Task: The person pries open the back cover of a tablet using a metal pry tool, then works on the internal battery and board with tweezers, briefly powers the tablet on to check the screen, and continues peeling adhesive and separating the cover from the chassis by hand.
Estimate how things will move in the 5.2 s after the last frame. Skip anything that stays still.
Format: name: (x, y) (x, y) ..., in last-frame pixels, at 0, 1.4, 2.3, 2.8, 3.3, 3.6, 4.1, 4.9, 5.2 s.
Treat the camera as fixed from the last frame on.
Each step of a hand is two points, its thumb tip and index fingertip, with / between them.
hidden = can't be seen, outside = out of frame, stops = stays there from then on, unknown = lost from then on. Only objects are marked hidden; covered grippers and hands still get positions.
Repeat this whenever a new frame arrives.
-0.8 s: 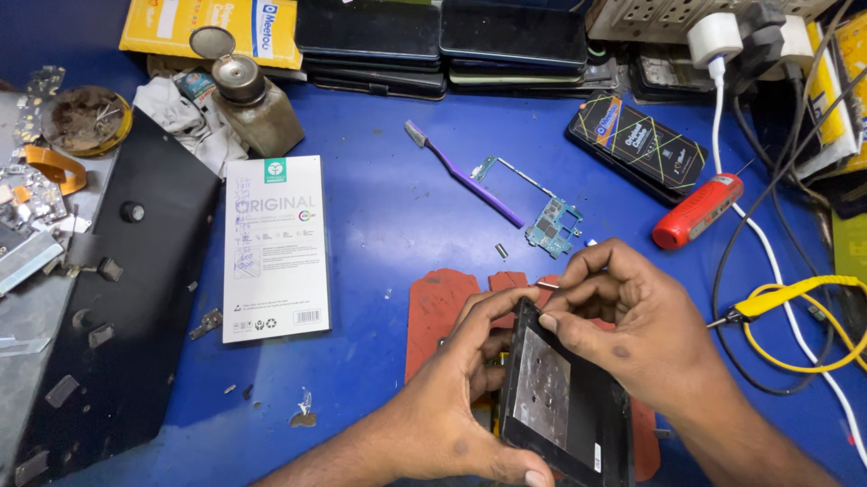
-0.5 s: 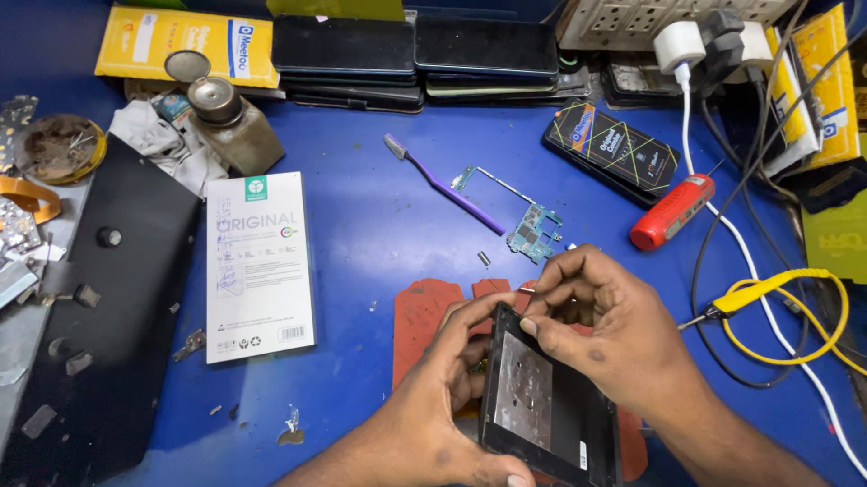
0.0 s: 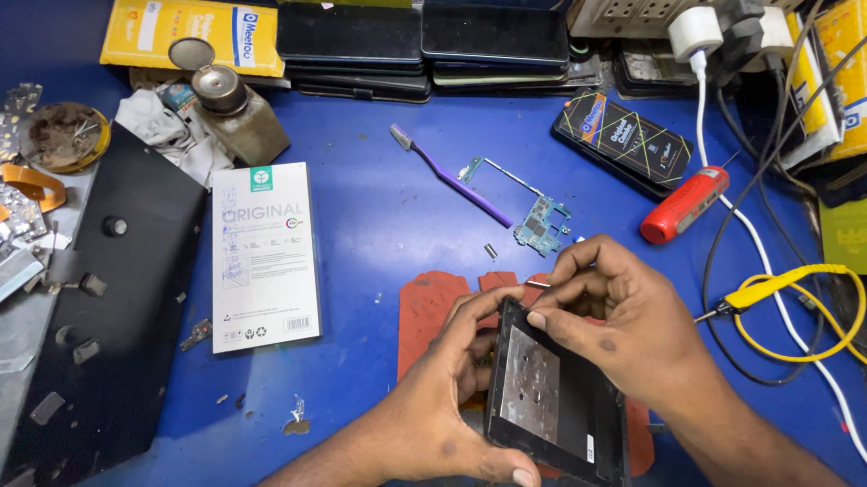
black device chassis with silver plate: (555, 398) (515, 420) (515, 410) (510, 401) (512, 395) (514, 394) (514, 394) (508, 389) (503, 386)
left hand: (526, 476)/(510, 291) (482, 343)/(486, 336) (469, 336)/(471, 337) (466, 333)/(467, 333) (465, 333)/(466, 329) (465, 332)/(467, 330) (466, 332)/(468, 327) (452, 322)/(456, 319) (450, 322)/(453, 320)
right hand: (541, 315)/(554, 282) (505, 347)/(533, 325) (499, 353)/(498, 331) (499, 341)/(504, 325) (528, 322)/(523, 309) (525, 333)/(524, 317) (529, 340)/(529, 324) (555, 411)/(549, 384) (537, 424)/(537, 399)

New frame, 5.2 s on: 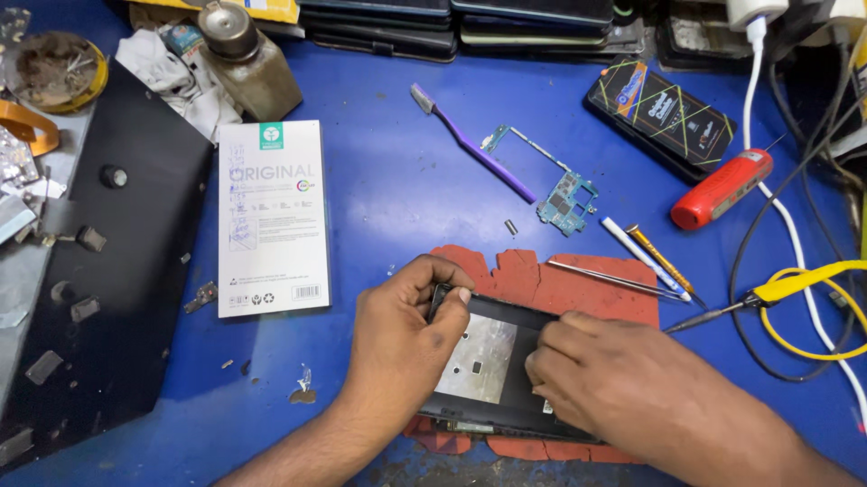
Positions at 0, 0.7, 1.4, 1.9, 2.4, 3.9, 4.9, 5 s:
black device chassis with silver plate: (515, 367) (527, 369) (536, 378) stops
left hand: (463, 298)/(466, 296) (472, 299)/(476, 297) (488, 318)/(492, 308) (492, 322)/(495, 311) (495, 324)/(498, 313) (493, 326)/(494, 314) stops
right hand: (547, 406)/(549, 381) (570, 312)/(563, 291) (536, 324)/(537, 303) (533, 329)/(536, 307) (525, 330)/(532, 310) stops

